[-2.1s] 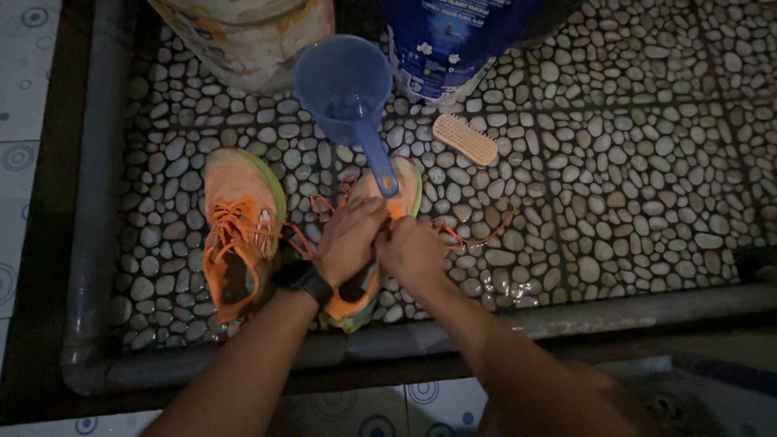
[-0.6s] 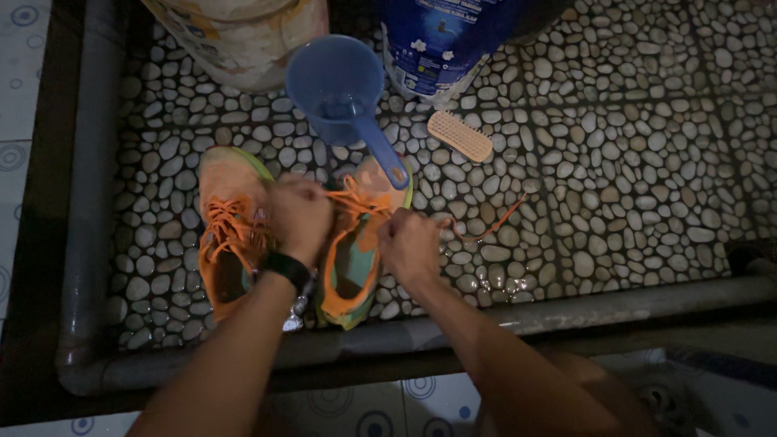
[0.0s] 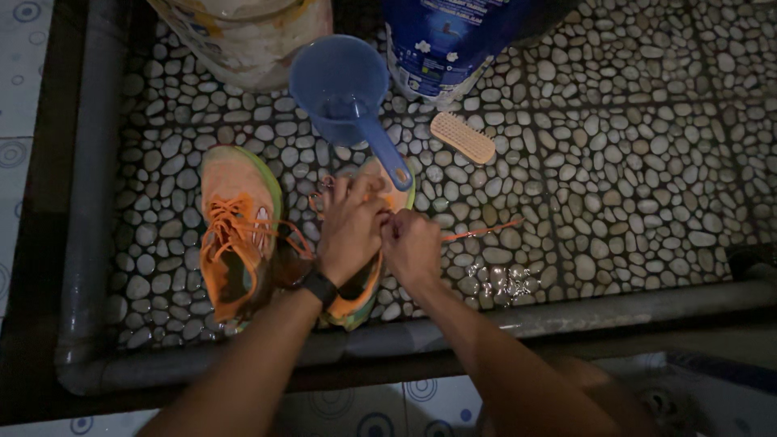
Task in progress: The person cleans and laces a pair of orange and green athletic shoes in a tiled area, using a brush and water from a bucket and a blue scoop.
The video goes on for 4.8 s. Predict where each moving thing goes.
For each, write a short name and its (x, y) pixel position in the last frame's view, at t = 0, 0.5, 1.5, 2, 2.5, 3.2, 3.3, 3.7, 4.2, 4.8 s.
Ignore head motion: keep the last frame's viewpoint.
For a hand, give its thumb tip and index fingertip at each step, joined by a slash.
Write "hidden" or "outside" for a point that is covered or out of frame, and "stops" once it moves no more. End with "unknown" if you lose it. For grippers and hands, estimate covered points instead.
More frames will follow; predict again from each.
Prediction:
orange shoelace: (386, 218) (348, 202) (340, 203) (316, 195) (321, 198) (323, 199) (322, 197) (313, 194) (319, 190) (323, 193)
left hand: (385, 219)/(386, 211) (314, 202)/(303, 195) (292, 182)/(290, 179) (376, 218)/(380, 209) (379, 226)/(379, 225) (377, 225)/(381, 224) (373, 228)/(369, 236) (259, 176)/(266, 179) (370, 236)/(364, 214) (349, 222)/(358, 207)
right hand: (386, 220)/(396, 228) (387, 223)/(395, 228) (388, 222)/(394, 229) (386, 225)/(394, 231) (382, 227)/(391, 232) (392, 228)/(391, 230) (398, 228)/(398, 225) (398, 224)/(405, 209) (385, 227)/(386, 222) (407, 211)/(403, 221)

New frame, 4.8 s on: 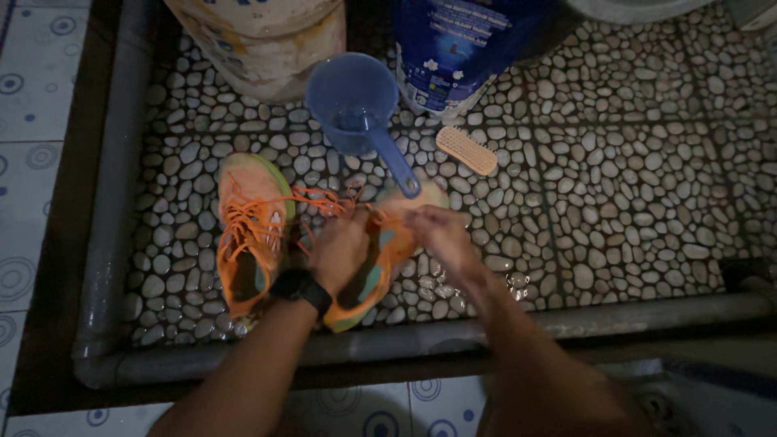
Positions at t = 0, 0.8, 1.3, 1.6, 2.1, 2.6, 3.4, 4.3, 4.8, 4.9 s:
orange and green athletic shoe: (382, 252) (389, 255) (390, 255) (392, 256) (383, 252) (383, 256) (372, 251) (372, 256) (399, 251) (399, 252)
orange shoelace: (334, 203) (371, 221) (343, 212) (346, 213) (422, 217) (364, 216) (418, 238) (448, 248) (475, 244) (422, 235)
left hand: (358, 231)/(366, 217) (367, 232)/(366, 228) (377, 237)/(384, 224) (385, 240)/(388, 224) (364, 223)/(356, 220) (381, 243)/(380, 216) (358, 230)/(356, 211) (374, 220)/(379, 213) (426, 279)/(388, 222) (409, 272)/(383, 230)
right hand: (413, 222)/(408, 231) (465, 227)/(479, 229) (404, 231)/(408, 231) (401, 230)/(408, 232) (533, 210)/(547, 213) (400, 232)/(403, 234) (519, 229)/(528, 233) (387, 231)/(383, 209) (414, 204)/(414, 220) (440, 198)/(433, 206)

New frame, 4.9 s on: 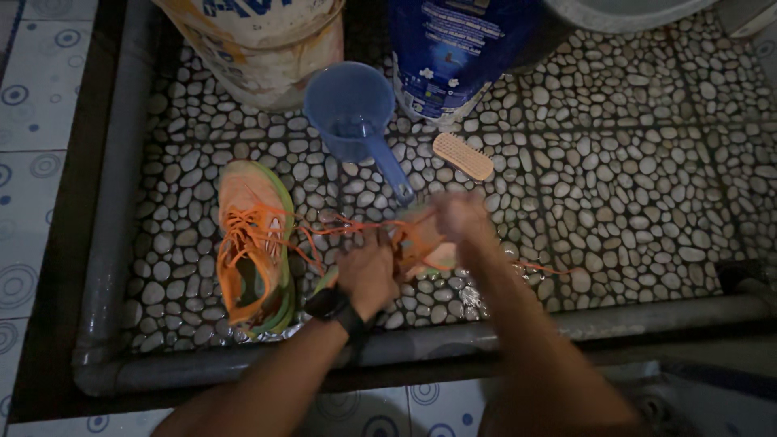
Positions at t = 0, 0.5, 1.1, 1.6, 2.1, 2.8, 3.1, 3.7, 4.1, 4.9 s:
orange and green athletic shoe: (397, 254) (375, 256) (375, 253) (377, 255) (374, 254) (380, 253) (377, 254) (368, 258) (369, 258) (377, 266)
orange shoelace: (419, 237) (488, 236) (497, 244) (436, 239) (494, 215) (508, 229) stops
left hand: (406, 274)/(381, 233) (394, 271)/(374, 232) (389, 269)/(371, 229) (386, 263)/(368, 249) (387, 264)/(365, 245) (397, 265)/(396, 263) (385, 277)/(391, 275) (408, 267)/(400, 265) (402, 267)/(401, 268) (377, 241)/(373, 245)
right hand: (437, 201)/(430, 208) (662, 179)/(656, 186) (412, 246)/(410, 239) (450, 238)/(446, 224) (559, 198)/(574, 199) (405, 265)/(410, 250) (407, 261)/(406, 249) (414, 249)/(410, 246) (412, 251)/(408, 244) (396, 245)/(389, 227)

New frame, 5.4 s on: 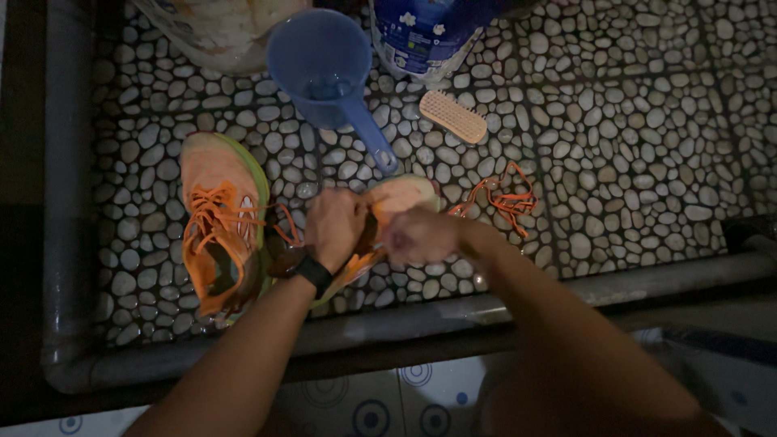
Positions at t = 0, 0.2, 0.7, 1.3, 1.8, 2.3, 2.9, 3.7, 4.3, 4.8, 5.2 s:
orange and green athletic shoe: (362, 238) (363, 237) (363, 243) (384, 192) (407, 180) (376, 205) stops
orange and green athletic shoe: (225, 223) (225, 223) (225, 223) (225, 223) (237, 217) (305, 222) (290, 227) (285, 227) (301, 223) (306, 225) (299, 235)
orange shoelace: (500, 200) (501, 197) (462, 221) (484, 182) stops
orange shoelace: (218, 211) (218, 211) (218, 211) (218, 211) (218, 211) (303, 205) (284, 217) (308, 211) (312, 207) (288, 222) (298, 222)
left hand: (364, 204)/(358, 210) (363, 202)/(354, 209) (348, 211)/(342, 209) (368, 237)/(375, 231) (213, 244)/(211, 236) (278, 225)/(276, 226) (249, 223)/(261, 216) (251, 228)/(245, 212) (293, 229)/(296, 228) (185, 211)/(179, 215) (161, 212)/(148, 203)
right hand: (394, 261)/(397, 259) (442, 239)/(441, 223) (467, 216)/(473, 200) (386, 197)/(405, 198) (438, 204)/(446, 202) (291, 253)/(296, 221) (292, 248)/(281, 251) (354, 257)/(333, 248) (308, 240)/(308, 235) (337, 233)/(340, 235) (347, 243)/(336, 234)

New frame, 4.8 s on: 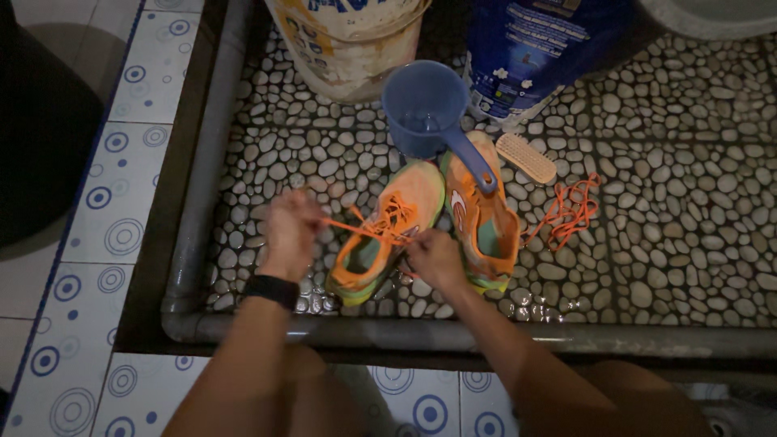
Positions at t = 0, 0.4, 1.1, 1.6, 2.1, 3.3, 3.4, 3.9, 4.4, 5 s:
orange shoelace: (374, 227) (382, 228) (396, 221) (387, 225) (386, 225) (399, 229) stops
left hand: (300, 204)/(297, 206) (283, 202)/(275, 194) (369, 239)/(371, 235) (325, 228)/(327, 213) (357, 254)/(354, 241) (363, 261)/(357, 255) (365, 262)/(354, 255) (374, 237)/(371, 247) (373, 246)/(376, 246) (381, 243)/(378, 255)
right hand: (413, 243)/(413, 245) (422, 253)/(411, 244) (383, 246)/(384, 245) (380, 233)/(386, 208) (392, 221)/(387, 226) (497, 167)/(502, 188) (472, 217)/(467, 226) (505, 200)/(511, 221) (370, 267)/(375, 270) (375, 260)/(373, 259)

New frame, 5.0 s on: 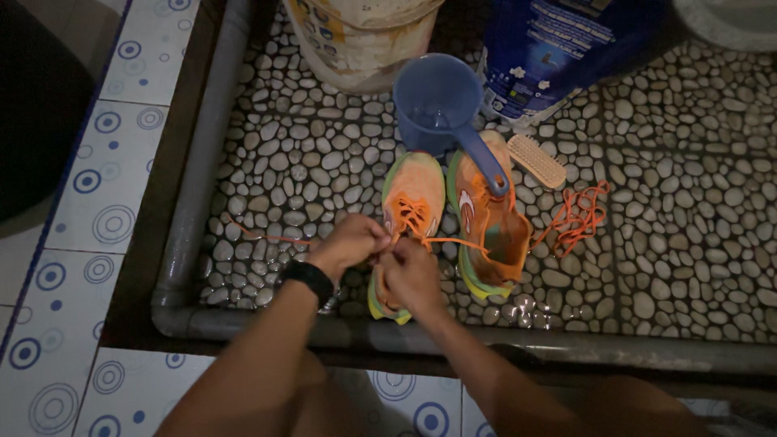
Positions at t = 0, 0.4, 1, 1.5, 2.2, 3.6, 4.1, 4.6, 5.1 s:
left hand: (391, 237)/(386, 249) (382, 232)/(381, 235) (395, 235)/(387, 244) (381, 217)/(387, 224) (365, 216)/(375, 226) (399, 252)/(397, 241) (398, 245)/(395, 238) (366, 217)/(350, 203) (391, 246)/(395, 240)
right hand: (385, 254)/(384, 253) (388, 252)/(400, 249) (389, 249)/(401, 255) (391, 250)/(403, 255) (398, 247)/(408, 256) (404, 242)/(409, 249) (405, 242)/(406, 254) (393, 246)/(399, 255) (395, 244)/(403, 242)

